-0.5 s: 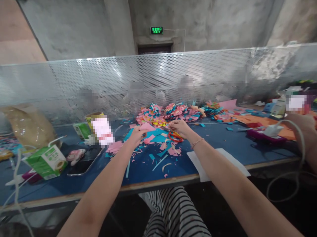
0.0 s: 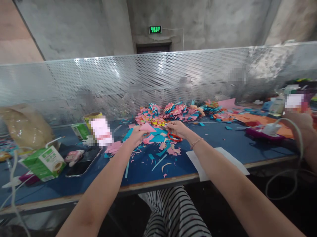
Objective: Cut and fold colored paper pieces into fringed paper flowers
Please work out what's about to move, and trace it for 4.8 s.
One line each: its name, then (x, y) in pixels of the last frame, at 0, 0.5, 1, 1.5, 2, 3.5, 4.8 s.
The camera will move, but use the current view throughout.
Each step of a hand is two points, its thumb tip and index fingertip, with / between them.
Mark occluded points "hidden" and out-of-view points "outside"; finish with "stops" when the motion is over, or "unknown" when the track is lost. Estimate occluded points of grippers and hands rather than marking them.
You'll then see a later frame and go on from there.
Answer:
scissors with red and yellow handles: (172, 135) (172, 135) (172, 135) (171, 133) (170, 127) (161, 131) (161, 132)
left hand: (150, 131)/(148, 129) (150, 131)/(147, 129) (150, 130)/(146, 128) (150, 129)/(146, 128) (147, 125)/(144, 124) (149, 125)/(147, 121) (146, 125)/(146, 122)
right hand: (166, 125)/(168, 127) (172, 126)/(174, 124) (173, 126)/(177, 131) (171, 134)/(175, 130) (170, 129)/(174, 131) (161, 135)/(159, 135) (159, 135)/(160, 137)

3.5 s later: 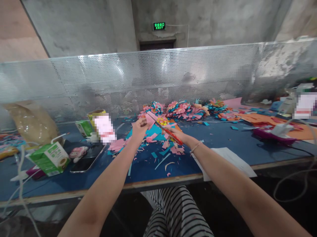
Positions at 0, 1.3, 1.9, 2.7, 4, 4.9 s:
left hand: (152, 123)/(150, 119) (150, 123)/(149, 120) (151, 123)/(150, 121) (150, 122)/(149, 122) (153, 124)/(151, 125) (154, 123)/(150, 125)

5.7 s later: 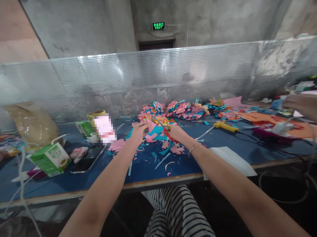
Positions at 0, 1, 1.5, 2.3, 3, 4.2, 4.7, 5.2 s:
pink paper piece: (151, 126) (154, 126) (157, 129) (158, 127) (160, 128) (161, 130) stops
scissors with red and yellow handles: (164, 128) (172, 137) stops
left hand: (152, 124)/(150, 124) (154, 126)/(151, 126) (157, 128)/(153, 128) (158, 128)/(157, 127) (157, 129)/(156, 126) (161, 131)/(158, 131) stops
right hand: (165, 132)/(168, 132) (173, 119)/(170, 123) (161, 130)/(160, 129) (161, 128)/(163, 129) (163, 128)/(160, 126) (161, 127)/(163, 127) (161, 128)/(161, 125) (160, 128)/(159, 124)

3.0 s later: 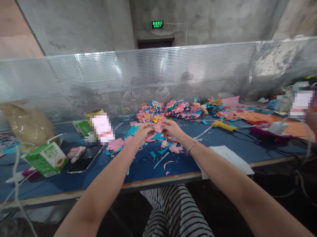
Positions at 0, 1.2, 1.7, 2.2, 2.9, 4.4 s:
left hand: (155, 129)/(155, 125) (159, 130)/(157, 131) stops

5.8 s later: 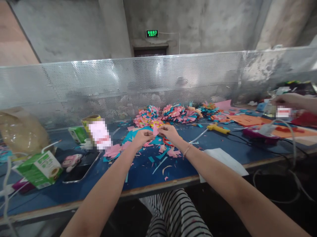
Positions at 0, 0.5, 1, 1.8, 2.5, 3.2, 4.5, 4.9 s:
pink paper piece: (156, 130) (152, 134) (151, 136) (152, 134) (146, 130) (142, 128) (152, 129) (152, 129)
scissors with red and yellow handles: (168, 142) (168, 142) (168, 142) (168, 142) (166, 135) (159, 134) (163, 126) (163, 127)
left hand: (156, 137)/(153, 135) (152, 130)/(152, 132) (150, 131)/(149, 130) (154, 132)/(151, 134) (150, 130)/(146, 130) (146, 125)/(144, 126) (150, 127)/(150, 130) (154, 131)/(152, 132)
right hand: (158, 130)/(159, 132) (156, 134)/(156, 136) (154, 135)/(155, 136) (157, 133)/(154, 133) (166, 140)/(165, 139) (155, 137)/(159, 137) (157, 130)/(161, 128) (156, 131)/(160, 128)

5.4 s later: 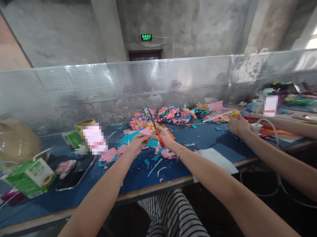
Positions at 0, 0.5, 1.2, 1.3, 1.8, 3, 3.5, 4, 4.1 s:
pink paper piece: (146, 133) (146, 133) (145, 132) (145, 132) (146, 132) (149, 136) (149, 137) stops
left hand: (150, 137)/(148, 137) (150, 136)/(148, 136) (146, 133)/(144, 134) (143, 132)/(142, 132) (139, 129)/(142, 133) (150, 137)/(148, 137) (149, 137)/(148, 137) (152, 138)/(150, 140) (149, 136)/(148, 137)

